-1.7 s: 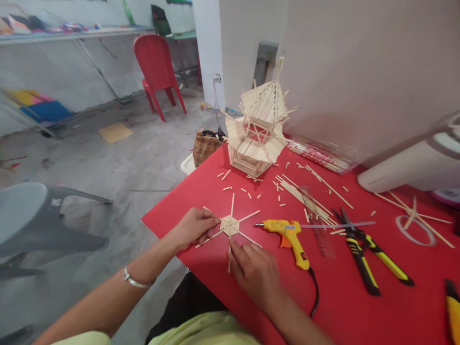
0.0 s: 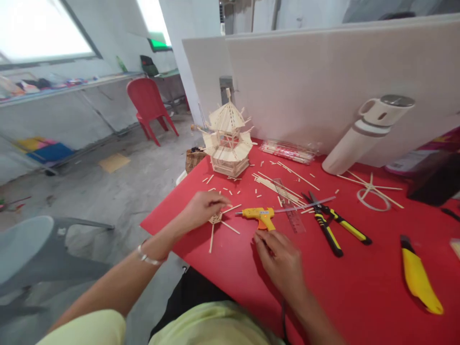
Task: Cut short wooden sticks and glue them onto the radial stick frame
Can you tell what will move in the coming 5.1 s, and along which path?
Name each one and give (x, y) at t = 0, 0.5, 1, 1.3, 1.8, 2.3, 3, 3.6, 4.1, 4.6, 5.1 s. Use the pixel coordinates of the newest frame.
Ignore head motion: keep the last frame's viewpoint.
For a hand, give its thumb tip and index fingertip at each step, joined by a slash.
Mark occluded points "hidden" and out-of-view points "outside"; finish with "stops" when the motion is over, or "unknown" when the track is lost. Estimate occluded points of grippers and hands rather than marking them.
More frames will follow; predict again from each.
short wooden stick: (229, 204) (205, 228) (207, 226) (210, 225) stops
left hand: (226, 204)/(231, 205) (202, 231)/(203, 234) (210, 221)/(206, 231) (211, 219)/(205, 230) (210, 223)/(211, 227) (212, 223)/(211, 228) (211, 223)/(211, 229) (212, 222)/(210, 230) stops
right hand: (259, 239)/(255, 234) (210, 231)/(208, 234) (211, 245)/(210, 246) (213, 245)/(211, 247) stops

